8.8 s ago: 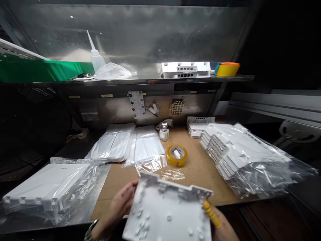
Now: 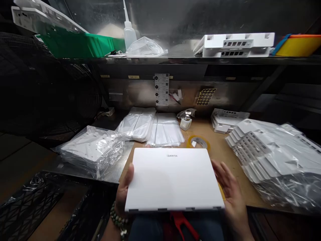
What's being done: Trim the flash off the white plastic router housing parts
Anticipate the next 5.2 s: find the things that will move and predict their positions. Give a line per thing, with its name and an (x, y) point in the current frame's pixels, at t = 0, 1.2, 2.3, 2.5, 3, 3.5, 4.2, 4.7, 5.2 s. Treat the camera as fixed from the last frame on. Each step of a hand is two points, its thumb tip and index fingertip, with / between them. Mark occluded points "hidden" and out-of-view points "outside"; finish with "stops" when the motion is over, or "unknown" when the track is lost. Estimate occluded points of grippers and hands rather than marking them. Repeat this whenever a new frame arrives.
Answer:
white plastic router housing panel: (173, 179) (162, 179) (153, 161) (153, 160) (158, 165) (160, 165) (159, 164) (160, 163) (164, 164)
small white pad: (194, 143) (194, 143) (195, 144) (196, 143) (188, 157) (180, 160) hidden hidden (216, 155)
left hand: (130, 162)/(149, 150) (140, 177)/(140, 175) (146, 177)/(147, 170) (152, 177)/(153, 171) (158, 178)/(162, 169) (159, 179)/(164, 170) (159, 178)/(164, 169) (158, 177)/(161, 168) (152, 173)/(151, 169)

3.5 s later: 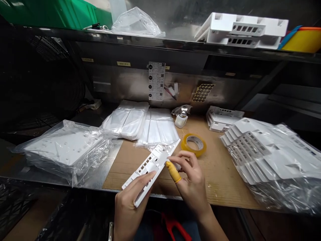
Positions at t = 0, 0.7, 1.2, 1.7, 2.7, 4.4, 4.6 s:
white plastic router housing panel: (151, 169) (151, 168) (152, 167) (157, 170) (152, 174) hidden (149, 188)
small white pad: (176, 165) hidden hidden (219, 159) (171, 202) (198, 151) (196, 147)
left hand: (150, 187)/(156, 175) (150, 186)/(156, 175) (149, 184)/(153, 173) (141, 183)/(140, 177) (131, 162)/(151, 155) unknown
right hand: (173, 165)/(168, 161) (163, 173)/(157, 171) (171, 158)/(167, 157) (226, 155)/(214, 152) (183, 207)/(176, 194) (205, 156)/(201, 150) (202, 151)/(196, 147)

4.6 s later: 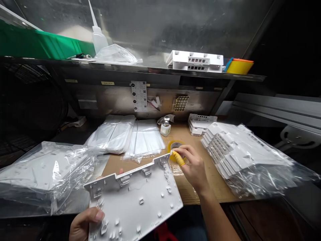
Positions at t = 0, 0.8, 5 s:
white plastic router housing panel: (135, 199) (151, 200) (212, 185)
small white pad: (172, 153) (152, 160) (177, 151)
left hand: (104, 219)/(115, 188) (153, 197)/(144, 166) (146, 152)/(145, 147)
right hand: (177, 155)/(172, 152) (152, 170)/(147, 165) (242, 198)/(226, 190)

